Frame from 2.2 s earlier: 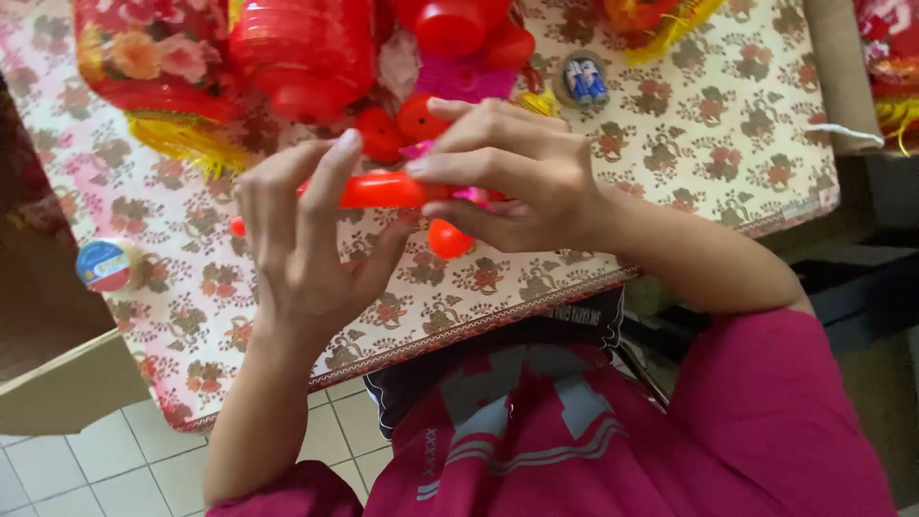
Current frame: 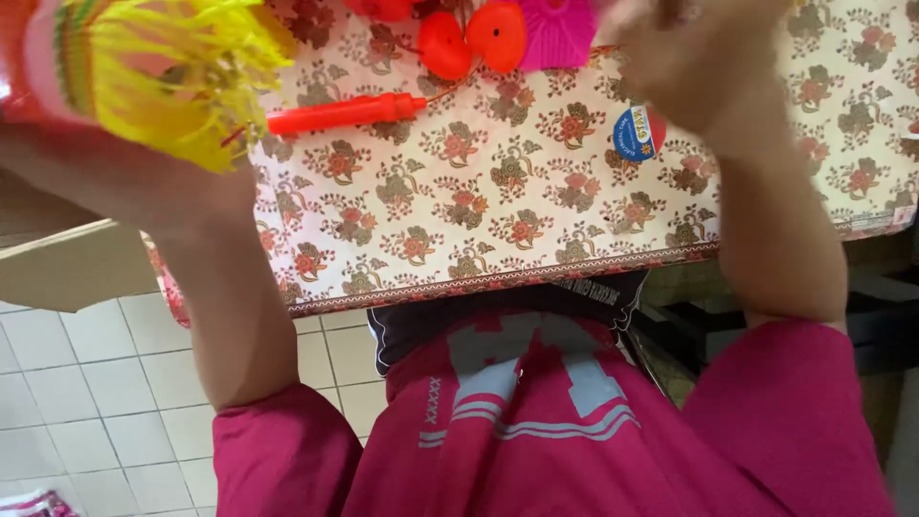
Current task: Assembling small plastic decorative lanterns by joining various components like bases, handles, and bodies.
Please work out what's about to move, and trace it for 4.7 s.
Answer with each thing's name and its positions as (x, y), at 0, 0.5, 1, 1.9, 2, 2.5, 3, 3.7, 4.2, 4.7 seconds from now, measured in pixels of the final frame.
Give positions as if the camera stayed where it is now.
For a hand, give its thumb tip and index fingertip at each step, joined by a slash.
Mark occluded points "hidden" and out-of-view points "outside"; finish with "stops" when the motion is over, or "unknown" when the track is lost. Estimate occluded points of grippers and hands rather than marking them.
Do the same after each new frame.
small red lantern with pink roof and handle: (65, 57) (256, 89) (447, 76) (488, 57) (472, 45) (434, 45) (468, 49) (458, 65) (471, 70) (424, 52)
crumpled white tissue: hidden hidden hidden (595, 1) outside (517, 97) (572, 25) outside (572, 44) (515, 115)
left hand: outside (249, 51)/outside (387, 73)/(358, 28) (438, 87)/(396, 10) (414, 69)/(387, 7) (441, 99)/outside (439, 91)/(422, 29) (426, 107)/(431, 63) (459, 130)/(419, 26) (381, 78)/(415, 39)

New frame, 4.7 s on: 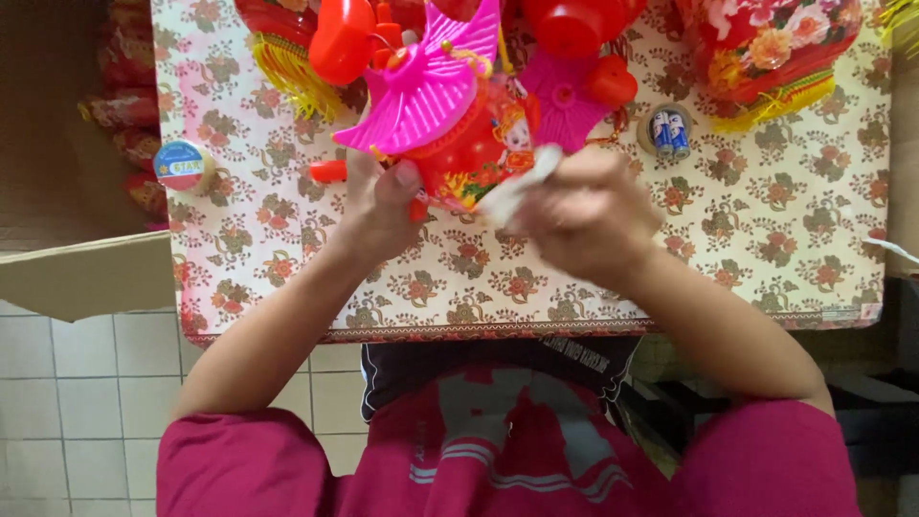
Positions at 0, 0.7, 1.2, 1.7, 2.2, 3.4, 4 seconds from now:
small red lantern with pink roof and handle: (452, 132) (485, 161) (456, 132) (479, 123) (429, 152) (481, 157) (516, 148)
crumpled white tissue: (520, 187) (584, 175) (539, 124) (588, 131) (574, 125) (554, 155) (612, 141)
left hand: (416, 147)/(446, 122) (471, 223)/(448, 113) (430, 168)/(410, 49) (461, 194)/(427, 90) (341, 136)/(441, 102) (449, 191)/(453, 185) (478, 178)/(483, 158)
right hand: (526, 196)/(535, 200) (547, 155)/(554, 153) (552, 144)/(548, 128) (568, 147)/(574, 92) (588, 156)/(583, 127) (557, 184)/(555, 180) (611, 149)/(589, 118)

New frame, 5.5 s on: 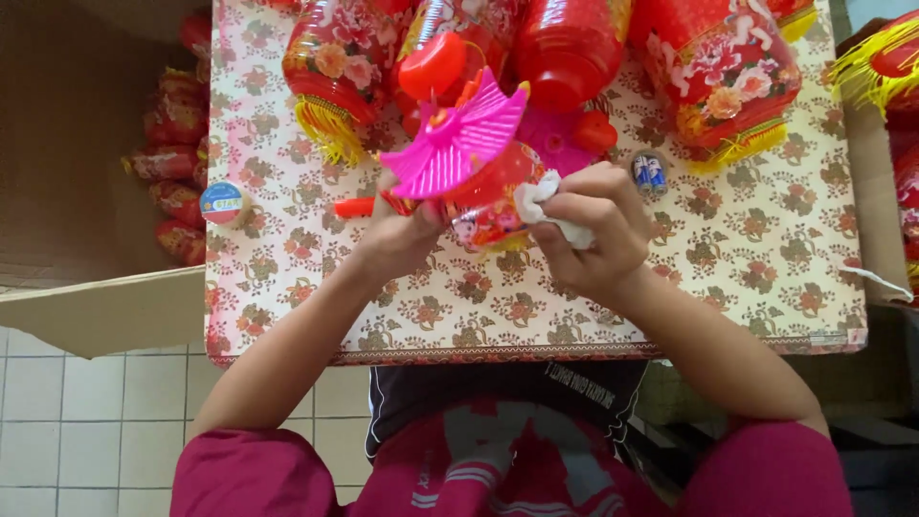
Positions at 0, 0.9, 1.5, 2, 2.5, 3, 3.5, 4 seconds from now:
small red lantern with pink roof and handle: (481, 175) (478, 250) (506, 253) (486, 207) (494, 196) (490, 187) (506, 216) (484, 187)
crumpled white tissue: (547, 204) (598, 167) (546, 192) (620, 165) (642, 185) (634, 130) (554, 164) (554, 165)
left hand: (428, 189)/(447, 158) (460, 292)/(426, 248) (500, 276)/(487, 229) (495, 256)/(464, 205) (466, 243)/(477, 178) (451, 208)/(484, 170) (497, 258)/(468, 154) (476, 222)/(473, 199)
right hand: (540, 226)/(546, 207) (616, 178)/(612, 168) (533, 212)/(543, 192) (643, 136)/(611, 149) (668, 166)/(638, 177) (624, 129)/(618, 98) (547, 190)/(554, 170) (540, 197)/(555, 185)

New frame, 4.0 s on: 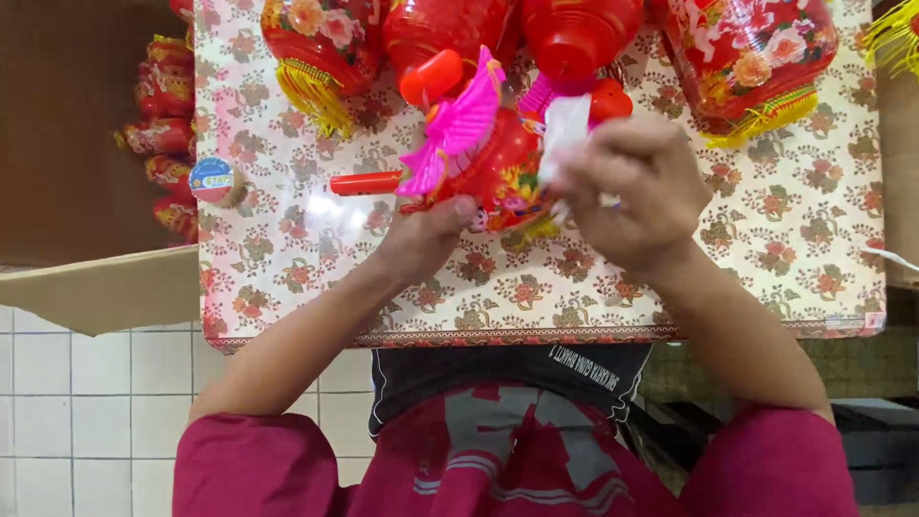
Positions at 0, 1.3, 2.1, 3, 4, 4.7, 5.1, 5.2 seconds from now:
small red lantern with pink roof and handle: (488, 161) (487, 178) (494, 173) (509, 183) (532, 192) (524, 178) (513, 188) (503, 188)
crumpled white tissue: (566, 136) (550, 205) (665, 93) (577, 132) (605, 145) (606, 182) (604, 218) (596, 226)
left hand: (480, 199)/(477, 174) (465, 227)/(455, 196) (503, 217)/(463, 177) (521, 202)/(479, 163) (524, 206)/(495, 199) (506, 193)/(465, 119) (497, 243)/(422, 154) (496, 240)/(428, 150)
right hand: (550, 172)/(567, 158) (545, 252)/(549, 247) (657, 126)/(689, 108) (567, 155)/(587, 142) (604, 152)/(607, 115) (578, 157)/(588, 146) (605, 183)/(594, 169) (594, 199)/(584, 177)

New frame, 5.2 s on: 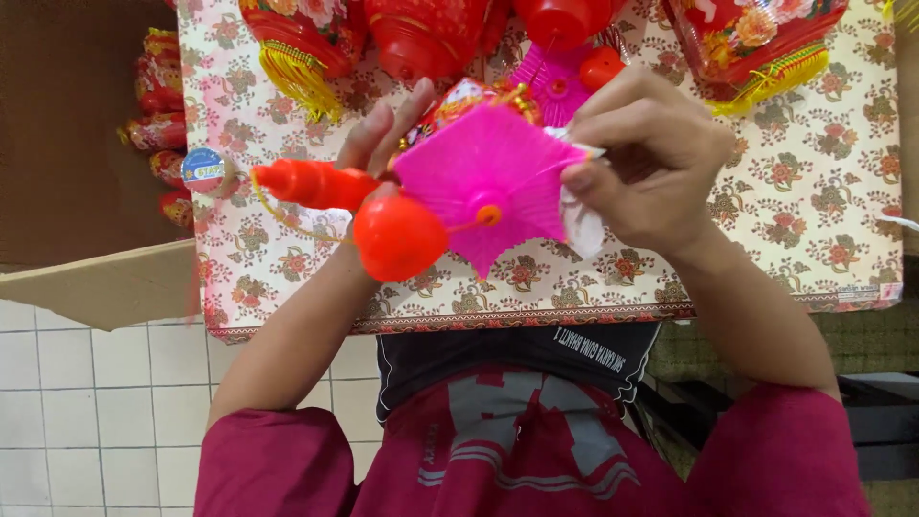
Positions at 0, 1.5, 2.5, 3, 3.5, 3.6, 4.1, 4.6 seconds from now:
small red lantern with pink roof and handle: (485, 165) (515, 137) (507, 150) (509, 186) (534, 100) (513, 107) (484, 139) (505, 157)
crumpled white tissue: (582, 201) (635, 48) (554, 112) (567, 141) (646, 69) (633, 79) (653, 49) (573, 122)
left hand: (483, 221)/(403, 128) (508, 196)/(490, 166) (502, 195)/(495, 193) (512, 231)/(503, 197) (445, 164)/(436, 154) (456, 177)/(436, 173) (482, 189)/(438, 177) (528, 209)/(472, 177)
right hand: (577, 172)/(569, 150) (641, 65)/(662, 41) (541, 133)/(580, 107) (544, 181)/(546, 111) (604, 76)/(620, 59) (589, 93)/(601, 72) (671, 59)/(637, 62) (545, 150)/(577, 110)

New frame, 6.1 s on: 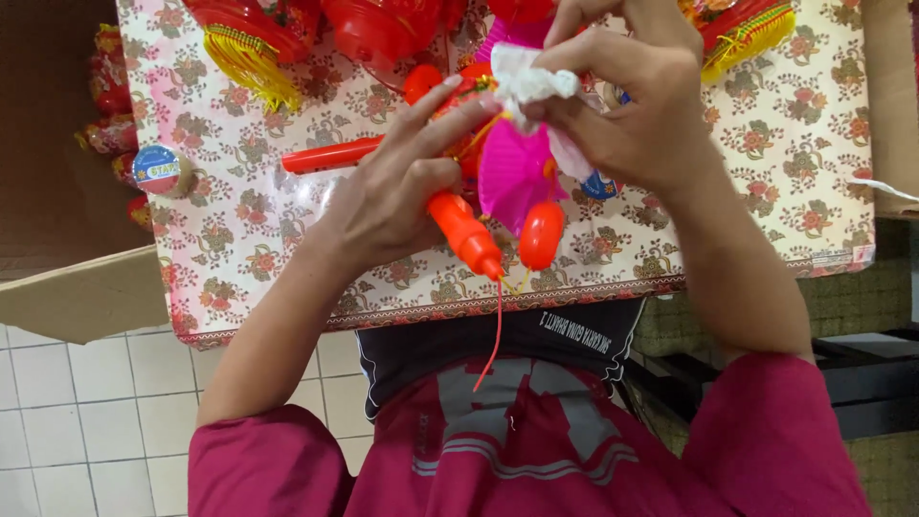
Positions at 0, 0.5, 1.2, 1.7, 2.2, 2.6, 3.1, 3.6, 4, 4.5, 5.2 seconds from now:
small red lantern with pink roof and handle: (495, 151) (510, 128) (426, 85) (812, 33) outside outside outside outside hidden hidden hidden
crumpled white tissue: (531, 83) (576, 37) hidden hidden (534, 72) stops
large red lantern body: (520, 9) (520, 9) (520, 9) (520, 9) (520, 9) (520, 9) (520, 9) (520, 9) (520, 9) (520, 9) outside
left hand: (483, 185)/(451, 176) (496, 180)/(489, 168) (346, 84)/(310, 19) (788, 30)/(766, 24) unknown
right hand: (512, 91)/(535, 74) outside/(586, 14) (513, 108)/outside (837, 110)/outside unknown

